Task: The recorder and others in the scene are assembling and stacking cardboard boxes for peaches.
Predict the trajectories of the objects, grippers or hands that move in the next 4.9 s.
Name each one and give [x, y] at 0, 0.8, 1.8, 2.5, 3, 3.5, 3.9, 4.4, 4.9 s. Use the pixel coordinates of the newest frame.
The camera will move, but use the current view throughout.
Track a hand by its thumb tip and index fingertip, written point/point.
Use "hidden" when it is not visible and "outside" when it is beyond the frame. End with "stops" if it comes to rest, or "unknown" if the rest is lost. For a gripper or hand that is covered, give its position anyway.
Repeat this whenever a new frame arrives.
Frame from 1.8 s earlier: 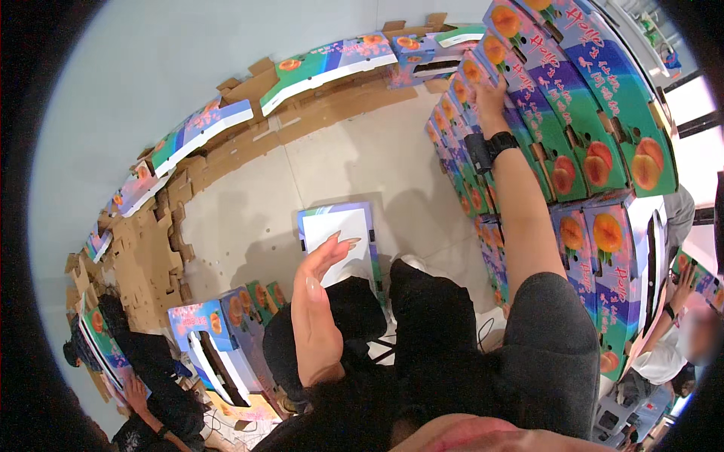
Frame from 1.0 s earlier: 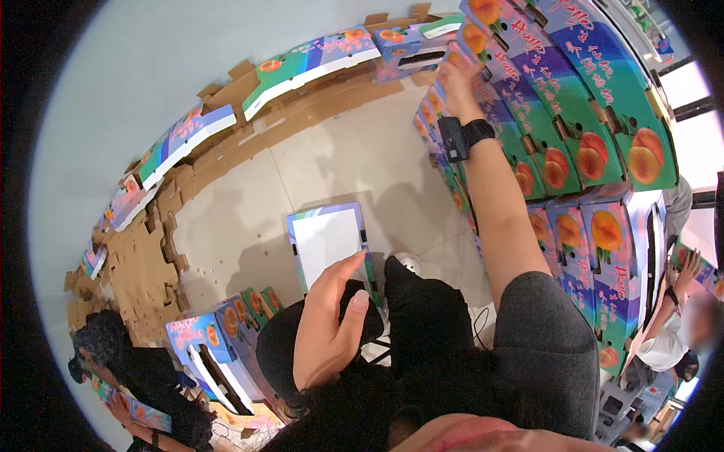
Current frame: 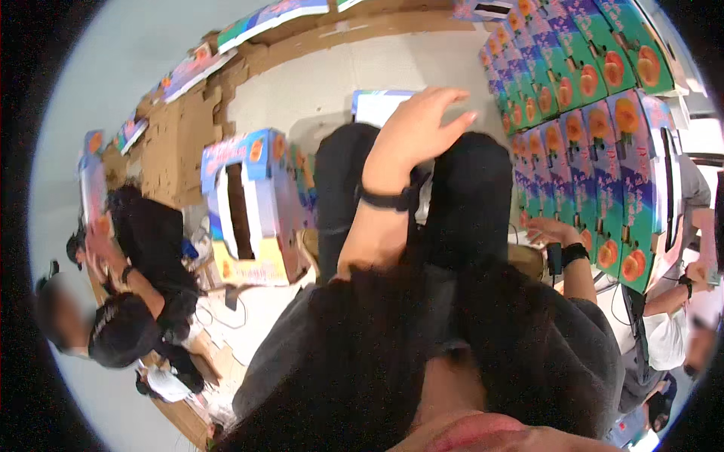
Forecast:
peach-print cardboard box: hidden [545, 313] [585, 351] [686, 353] [658, 232] [599, 249] [651, 281] hidden [686, 217]
left hand: [472, 113]/[462, 90] [395, 122]/[406, 106] [406, 124]/[410, 108] [466, 237]/[464, 81] [530, 235]/[508, 126] [511, 205]/[457, 132] [537, 212]/[503, 197] [452, 120]/[419, 79] [448, 115]/[421, 82]
right hand: [528, 222]/[523, 224] [538, 314]/[533, 319] [560, 332]/[586, 345] [651, 307]/[684, 308] [605, 228]/[575, 231] [590, 323]/[649, 161] [599, 314]/[627, 237] unknown

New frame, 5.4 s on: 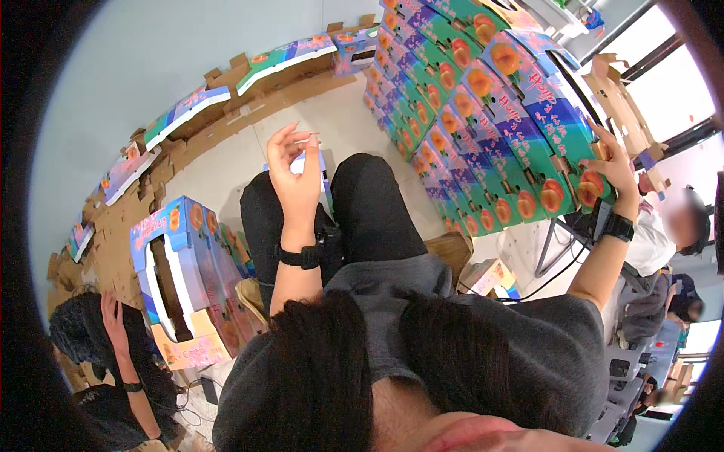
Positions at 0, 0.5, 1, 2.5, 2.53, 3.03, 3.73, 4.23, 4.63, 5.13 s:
peach-print cardboard box: [554, 113] [581, 132] stops
peach-print cardboard box: [481, 17] [455, 4] outside [461, 5] [461, 5] [461, 5] [461, 5] [452, 1] stops
left hand: [315, 141]/[295, 125] [327, 142]/[312, 129] [324, 143]/[319, 136] [330, 147]/[327, 144] [330, 147]/[327, 144] [334, 149]/[331, 144] [334, 150]/[331, 145] [348, 155]/[343, 146] stops
right hand: [586, 164]/[589, 122] [495, 29]/[503, 5] [464, 16]/outside [437, 46]/[420, 28] [437, 45]/[419, 28] [433, 41]/[419, 28] [416, 1]/outside outside stops

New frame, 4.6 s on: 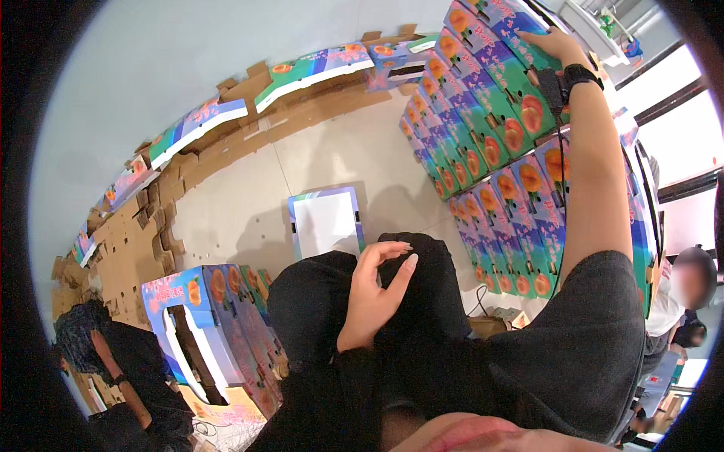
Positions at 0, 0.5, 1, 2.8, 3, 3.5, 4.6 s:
left hand: [411, 261]/[404, 247] [409, 262]/[404, 249] [413, 264]/[407, 252] [413, 273]/[410, 258] [403, 265]/[399, 247] [370, 243]/[367, 230] [370, 249]/[369, 239]
right hand: [520, 38]/[549, 28] [519, 33]/[548, 32] [499, 112]/[499, 108] [528, 361]/[539, 353] [521, 371]/[534, 360] [496, 364]/[512, 351] [506, 342]/[525, 348]

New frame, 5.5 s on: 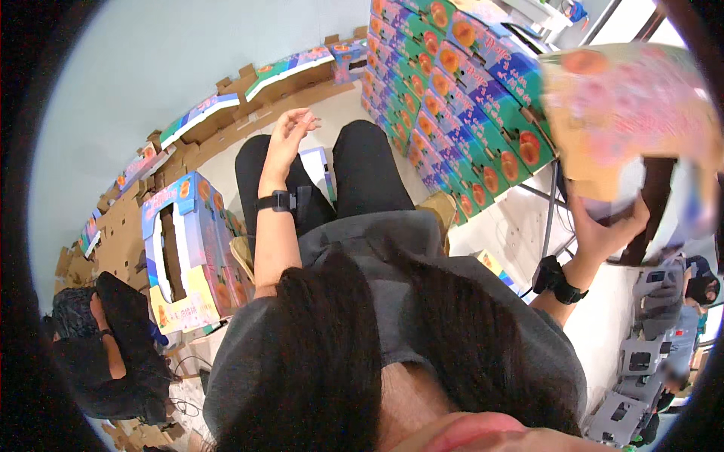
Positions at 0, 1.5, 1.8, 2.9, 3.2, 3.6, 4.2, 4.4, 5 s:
peach-print cardboard box: [631, 147] [312, 127] [307, 142] [309, 148] [311, 145] [316, 140] [321, 149] [322, 146] [327, 140]
left hand: [309, 117]/[309, 111] [240, 179]/[219, 158] [220, 187]/[211, 169] [223, 181]/[221, 168] [226, 179]/[220, 165] [234, 176]/[226, 160] [239, 180]/[228, 160] [240, 176]/[230, 159] [253, 182]/[233, 147]
right hand: [576, 185]/[635, 191] [400, 149]/[425, 103] [399, 162]/[429, 101] [381, 181]/[387, 132] [372, 187]/[383, 131] [374, 185]/[393, 125] [392, 152]/[390, 129] [386, 145]/[388, 129] [384, 156]/[391, 135]

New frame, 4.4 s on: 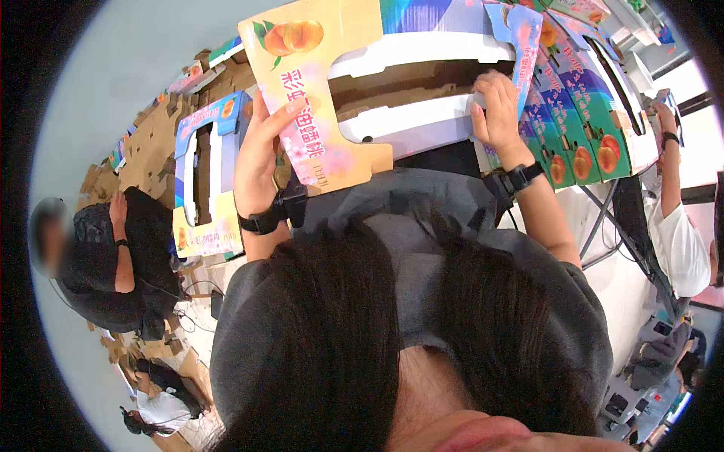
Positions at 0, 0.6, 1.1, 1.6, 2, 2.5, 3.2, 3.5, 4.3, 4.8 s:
peach-print cardboard box: [394, 85] [404, 76] [416, 88] stops
left hand: [297, 100]/[287, 79] [313, 108]/[293, 67] [333, 164]/[302, 86] [329, 166]/[305, 95] [329, 164]/[313, 107] [326, 166]/[312, 105] [327, 159]/[308, 100] [319, 139]/[298, 88] [314, 118]/[296, 84] [310, 116]/[294, 79]
right hand: [470, 101]/[476, 85] [468, 113]/[483, 93] [392, 119]/[420, 59] [395, 130]/[426, 78] [397, 135]/[421, 89] [409, 132]/[440, 61] [418, 110]/[445, 38] [561, 89]/[585, 68] [546, 73]/[580, 67] [590, 74]/[573, 55]

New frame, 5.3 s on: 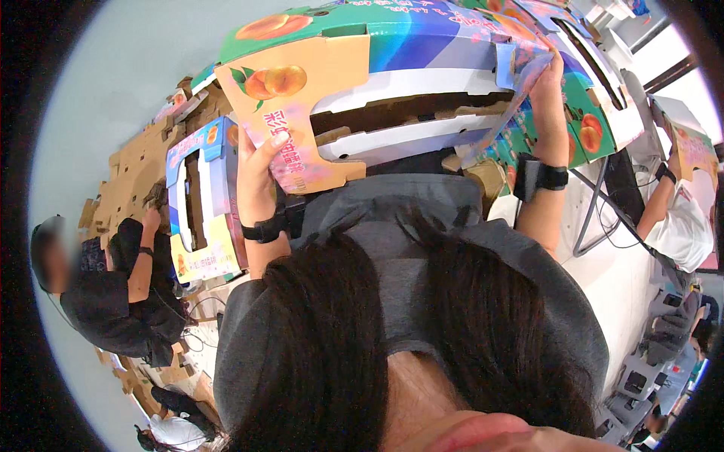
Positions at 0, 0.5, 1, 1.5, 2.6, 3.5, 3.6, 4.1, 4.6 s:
peach-print cardboard box: [385, 93] [378, 89] [368, 75] [376, 74] [376, 73] [377, 76] [378, 78] [374, 78] [344, 39]
left hand: [280, 131]/[266, 105] [269, 117]/[261, 93] [260, 91]/[268, 80] [271, 83]/[279, 76] [270, 87]/[277, 78] [278, 93]/[277, 79] [280, 97]/[274, 79] [283, 98]/[276, 79] [266, 105]/[246, 85]
right hand: [531, 58]/[543, 41] [534, 65]/[561, 53] [452, 127]/[475, 69] [450, 136]/[466, 94] [431, 141]/[475, 82] [450, 70]/[487, 33] [443, 61]/[485, 23] [420, 62]/[474, 17] [400, 98]/[398, 67]

